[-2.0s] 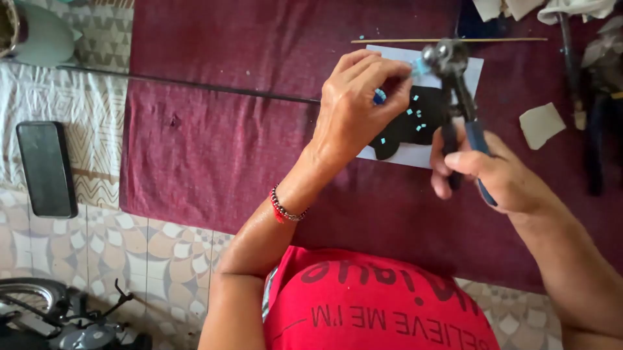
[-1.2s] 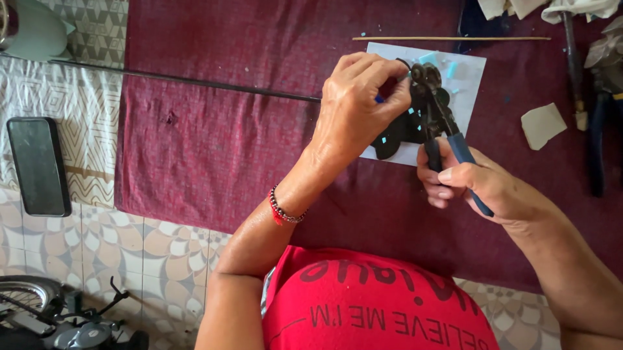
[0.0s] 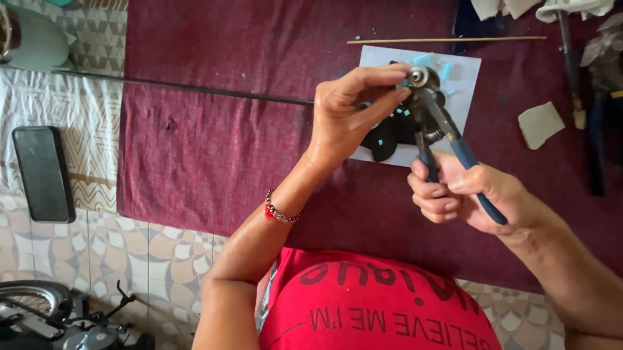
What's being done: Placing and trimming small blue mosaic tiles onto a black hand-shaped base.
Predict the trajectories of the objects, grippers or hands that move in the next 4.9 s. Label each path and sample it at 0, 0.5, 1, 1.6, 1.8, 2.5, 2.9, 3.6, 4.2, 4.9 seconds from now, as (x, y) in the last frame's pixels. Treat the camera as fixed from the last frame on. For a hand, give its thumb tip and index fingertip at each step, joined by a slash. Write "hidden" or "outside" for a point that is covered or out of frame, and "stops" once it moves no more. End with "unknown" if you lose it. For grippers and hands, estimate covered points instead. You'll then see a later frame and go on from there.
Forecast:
blue-handled tile nippers: (440, 134) (439, 134) (440, 137) (437, 139) (436, 140) (438, 140) (437, 140) (438, 140) (449, 133) (463, 125)
small light blue mosaic tile: (404, 84) (402, 86) (404, 86) (403, 87) (403, 87) (404, 89) (403, 90) (403, 88) (397, 84) (382, 83)
left hand: (405, 95)/(403, 79) (404, 95)/(401, 85) (407, 94)/(405, 85) (406, 98)/(404, 83) (406, 97)/(404, 82) (407, 96)/(406, 83) (406, 97)/(403, 84) (408, 95)/(405, 80) (402, 94)/(405, 78) (376, 87)/(382, 81)
right hand: (448, 190)/(426, 178) (451, 186)/(428, 178) (446, 192)/(433, 181) (444, 199)/(403, 177) (441, 201)/(413, 178) (442, 196)/(424, 182) (441, 196)/(426, 183) (434, 196)/(429, 184) (450, 193)/(434, 178) (456, 186)/(436, 167)

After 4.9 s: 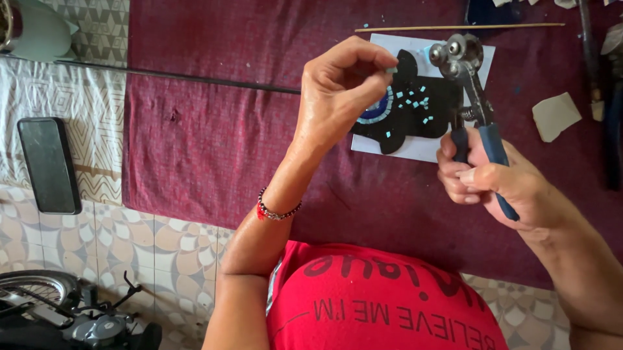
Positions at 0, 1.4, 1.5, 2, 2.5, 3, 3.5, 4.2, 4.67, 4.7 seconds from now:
blue-handled tile nippers: (475, 116) (453, 129) (451, 128) (451, 126) (453, 131) (451, 131) (449, 133) (516, 71) (516, 60) (516, 59)
small light blue mosaic tile: (391, 71) (416, 73) (415, 73) (415, 72) (419, 76) (418, 76) (418, 78) (434, 97) stops
left hand: (385, 75)/(392, 69) (410, 78)/(413, 67) (411, 77)/(414, 67) (413, 78)/(414, 65) (417, 86)/(417, 73) (415, 86)/(416, 75) (416, 86)/(417, 76) (432, 99)/(432, 94) (430, 110)/(432, 111) (430, 111)/(431, 113)
right hand: (467, 179)/(446, 159) (452, 187)/(430, 170) (452, 188)/(426, 168) (449, 183)/(431, 166) (454, 190)/(432, 174) (454, 193)/(439, 174) (439, 190)/(442, 180) (446, 120)/(471, 111) (437, 101)/(473, 86) (436, 102)/(471, 87)

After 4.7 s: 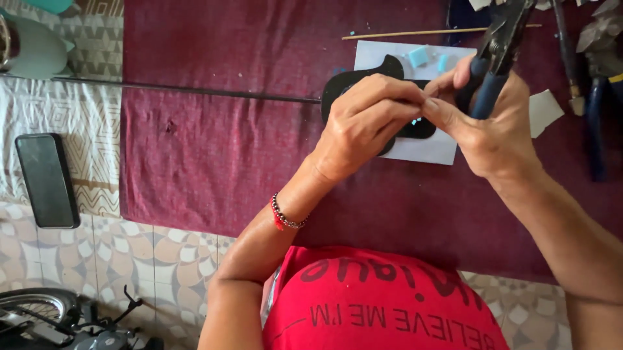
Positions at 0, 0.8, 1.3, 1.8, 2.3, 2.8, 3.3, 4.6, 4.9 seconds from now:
blue-handled tile nippers: (494, 60) (499, 55) (433, 126) (431, 123) (430, 126) (432, 127) (468, 95) (476, 91) (470, 94)
small light blue mosaic tile: (417, 97) (415, 91) (394, 69) (392, 71) (391, 72) (393, 71) hidden hidden hidden
left hand: (415, 113)/(417, 115) (408, 95)/(413, 92) (389, 74)/(392, 75) (387, 76)/(389, 77) (387, 77)/(390, 79) (388, 75)/(393, 75) (405, 95)/(400, 99) (383, 89)/(393, 89) (392, 89)/(381, 104)
right hand: (422, 104)/(454, 88) (445, 104)/(454, 90) (430, 177)/(409, 164) (430, 178)/(415, 164) (430, 178)/(413, 168) (425, 177)/(421, 167) (450, 152)/(443, 137) (463, 154)/(447, 131) (455, 155)/(442, 135)

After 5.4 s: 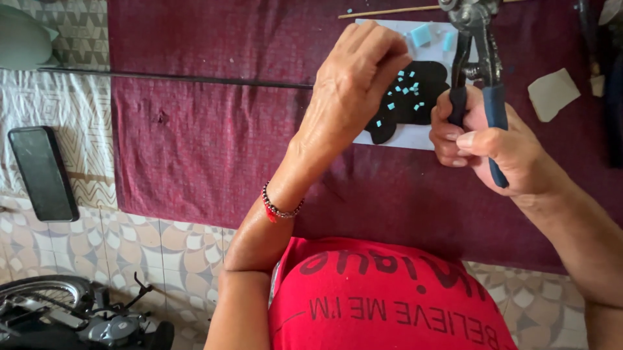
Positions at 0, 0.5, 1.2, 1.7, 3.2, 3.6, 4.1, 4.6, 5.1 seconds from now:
blue-handled tile nippers: (478, 75) (481, 74) (478, 73) (455, 88) (431, 115) (428, 112) stops
left hand: (404, 54)/(397, 63) (406, 77)/(407, 83) (389, 101)/(380, 109) (364, 57)/(365, 65) (389, 54)/(390, 47) (386, 55)/(389, 51) (385, 55)/(389, 51) (384, 56)/(390, 53) (385, 55)/(387, 55)
right hand: (463, 144)/(448, 119) (468, 143)/(449, 117) (467, 142)/(447, 119) (449, 152)/(434, 135) (425, 174)/(410, 158) (422, 171)/(411, 157) (424, 171)/(408, 155) (423, 175)/(406, 158) (420, 171)/(402, 157)

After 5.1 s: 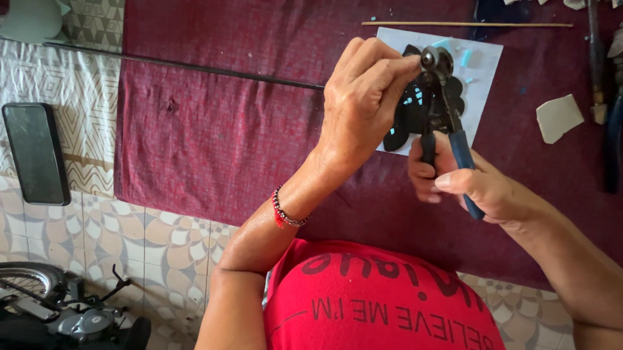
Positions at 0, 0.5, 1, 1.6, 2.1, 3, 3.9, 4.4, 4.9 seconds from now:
blue-handled tile nippers: (443, 122) (446, 122) (467, 112) (529, 59) (541, 55) (550, 61) (546, 56) (525, 82) (513, 86)
small light blue mosaic tile: (421, 64) (422, 63) (430, 68) (451, 97) (454, 103) (456, 101) (459, 102) (354, 88) (352, 90)
left hand: (414, 63)/(417, 63) (414, 64)/(420, 61) (422, 68)/(424, 62) (439, 94)/(455, 91) (449, 101)/(451, 96) (446, 99)/(451, 95) (447, 102)/(452, 96) (353, 82)/(350, 86) (351, 87)/(349, 90)
right hand: (435, 180)/(416, 165) (430, 172)/(426, 164) (440, 166)/(435, 156) (452, 97)/(489, 78) (457, 100)/(495, 74) (464, 104)/(500, 80) (457, 102)/(497, 72) (456, 119)/(483, 93) (449, 122)/(477, 94)

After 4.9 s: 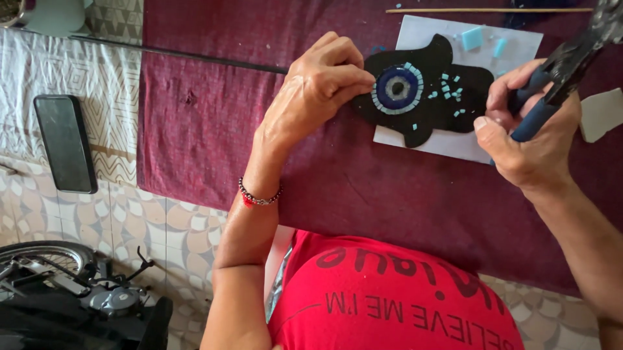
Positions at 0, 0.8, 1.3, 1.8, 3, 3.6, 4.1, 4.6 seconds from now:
left hand: (374, 82)/(371, 85) (360, 85)/(369, 57) (367, 84)/(378, 64) (363, 86)/(376, 61) (362, 85)/(375, 63) (410, 118)/(420, 119) (444, 113)/(443, 111) (440, 116)/(440, 122)
right hand: (479, 119)/(513, 89) (483, 118)/(513, 88) (483, 120)/(513, 85) (484, 122)/(514, 87) (488, 123)/(515, 89) (492, 121)/(516, 88) (485, 118)/(516, 87) (483, 102)/(523, 86)

